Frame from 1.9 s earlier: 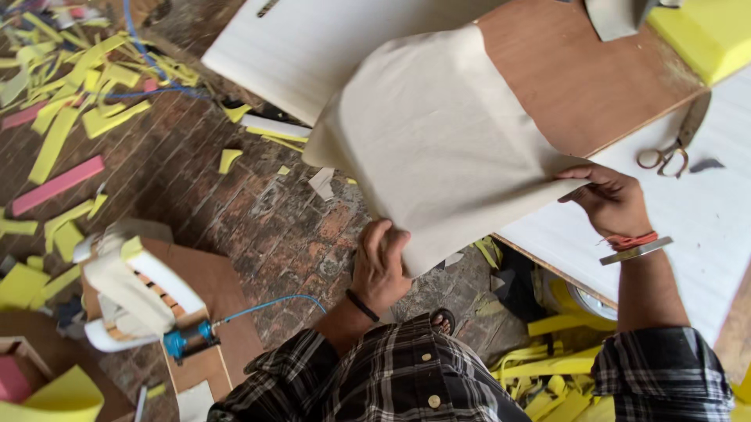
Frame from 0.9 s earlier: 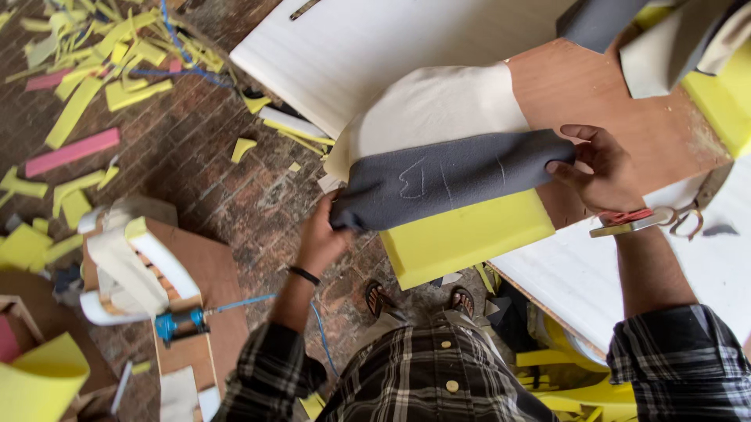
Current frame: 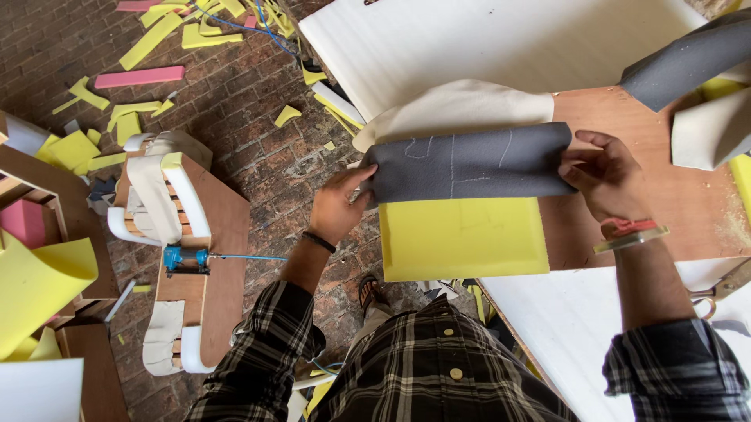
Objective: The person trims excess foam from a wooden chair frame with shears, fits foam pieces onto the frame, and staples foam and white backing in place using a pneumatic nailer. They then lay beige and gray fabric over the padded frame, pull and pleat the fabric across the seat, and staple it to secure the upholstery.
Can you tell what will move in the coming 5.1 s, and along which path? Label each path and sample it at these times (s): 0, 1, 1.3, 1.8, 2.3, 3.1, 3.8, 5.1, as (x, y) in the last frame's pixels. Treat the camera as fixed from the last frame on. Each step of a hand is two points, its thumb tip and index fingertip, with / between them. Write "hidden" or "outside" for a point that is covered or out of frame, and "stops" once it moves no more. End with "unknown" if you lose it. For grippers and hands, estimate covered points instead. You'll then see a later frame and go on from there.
beige fabric with gray backing: (460, 143) (473, 142) (470, 149) (467, 151) (466, 160) (467, 158) (459, 159) (464, 179)
left hand: (372, 194)/(375, 166) (373, 205)/(375, 191) (365, 211)/(376, 201) (351, 218)/(367, 210) (351, 233)/(366, 224) (356, 238)/(372, 229) (350, 231)/(355, 225) unknown
right hand: (560, 166)/(579, 136) (590, 165)/(609, 147) (572, 183)/(588, 153) (569, 184)/(595, 161) (564, 200)/(592, 182) (562, 200)/(585, 180) (562, 198)/(585, 182) (463, 230)/(484, 203)

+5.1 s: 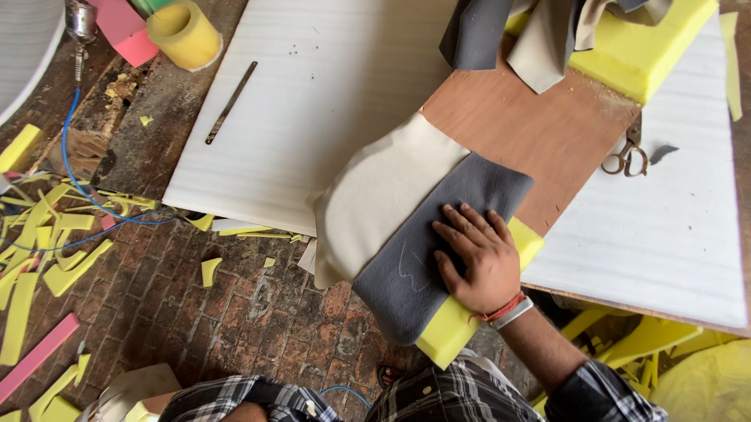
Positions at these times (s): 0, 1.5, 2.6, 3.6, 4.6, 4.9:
beige fabric with gray backing: (411, 223) (376, 193) stops
right hand: (440, 254)/(436, 221) outside outside outside outside outside

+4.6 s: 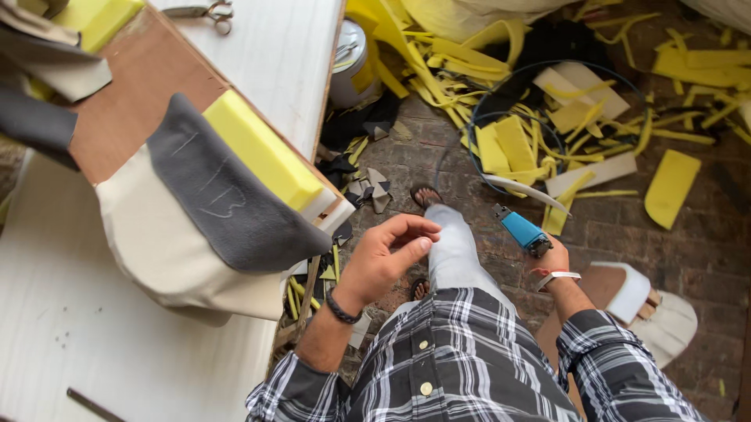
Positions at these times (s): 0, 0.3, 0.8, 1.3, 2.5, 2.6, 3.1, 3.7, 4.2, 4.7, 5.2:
beige fabric with gray backing: (188, 217) (188, 217) (188, 217) (188, 217) (188, 217) (188, 217) (188, 217) (188, 217) (188, 217) (188, 217) (198, 203)
blue pneumatic staple gun: (523, 234) (508, 178) (504, 91) (429, 14) (219, 54) stops
left hand: (425, 243)/(433, 230) (367, 159)/(376, 151) (350, 134)/(356, 122) (284, 140)/(290, 129) (269, 175)/(207, 189) (256, 191)/(190, 205) (206, 202)/(174, 207) (121, 313)/(123, 307) (96, 312)/(97, 313) (99, 286)/(101, 286) (148, 256)/(145, 255)
right hand: (521, 241)/(526, 226) (507, 182)/(506, 163) (489, 118)/(490, 109) (440, 21)/(427, 4) (175, 144)/(146, 131) (160, 154)/(134, 143) (149, 156)/(137, 162) (136, 250)/(87, 237) (131, 268)/(89, 241) (151, 243)/(122, 228) (184, 265)/(176, 220)

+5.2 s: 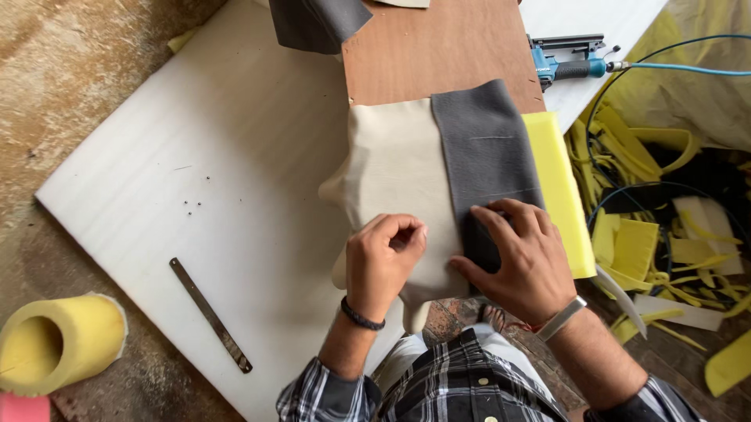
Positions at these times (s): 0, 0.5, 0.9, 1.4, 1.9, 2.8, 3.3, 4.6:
beige fabric with gray backing: (437, 182) (394, 167) (374, 209) (374, 208) (380, 206) (385, 198) stops
left hand: (421, 229)/(417, 226) (429, 201)/(424, 198) (422, 225)/(422, 223) (435, 224)/(437, 219) (437, 213)/(440, 207) (435, 205)/(442, 196) (426, 202)/(436, 190) (482, 193)/(480, 187)
right hand: (453, 260)/(470, 211) (466, 217)/(465, 205) (477, 206)/(466, 197) (470, 192)/(464, 198) (480, 186)/(473, 196) (474, 191)/(472, 198) (476, 186)/(478, 192) (517, 177)/(509, 187)

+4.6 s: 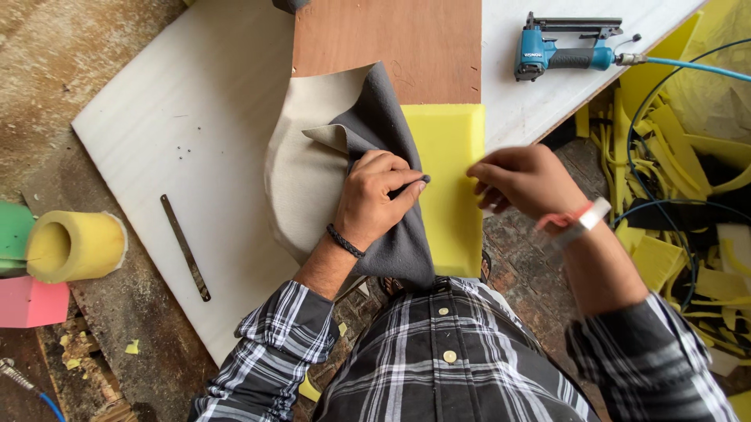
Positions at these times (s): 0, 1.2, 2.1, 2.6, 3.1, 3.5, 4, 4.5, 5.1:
blue pneumatic staple gun: (561, 50) (561, 50) (526, 161) (536, 154) (543, 153) (527, 158) (517, 162) (507, 154) (533, 157)
left hand: (420, 182)/(419, 176) (427, 195)/(426, 185) (435, 193)/(433, 187) (449, 190)/(453, 172) (439, 178)/(435, 181) (443, 192)/(438, 190) (443, 195)/(442, 185) (451, 193)/(447, 187) (448, 196)/(447, 194)
right hand: (468, 171)/(463, 180) (526, 90)/(538, 75) (535, 195)/(531, 172) (533, 187)/(554, 183) (541, 185)/(543, 175) (518, 188)/(521, 185) (524, 195)/(534, 183) (524, 183)/(553, 168) (535, 192)/(550, 184)

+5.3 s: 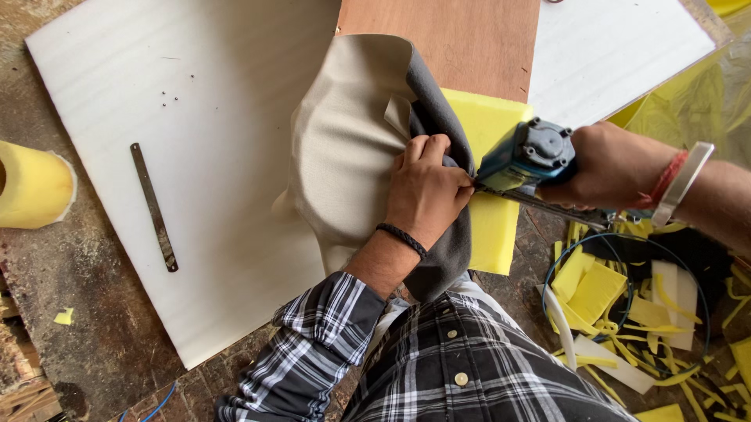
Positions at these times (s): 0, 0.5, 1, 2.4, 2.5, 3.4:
beige fabric with gray backing: (378, 155) (381, 152) (377, 156) (365, 144) (357, 140) (391, 136)
blue pneumatic staple gun: (534, 164) (516, 163) (560, 159) (571, 75) (541, 65) (569, 69)
left hand: (468, 189)/(466, 187) (469, 185)/(468, 176) (467, 178)/(464, 173) (446, 176)/(442, 167) (437, 167)/(425, 150) (502, 196)/(498, 181)
right hand: (540, 196)/(560, 183) (534, 197)/(562, 186) (552, 192)/(567, 187) (555, 101)/(567, 85) (528, 96)/(536, 49) (481, 91)/(483, 68)

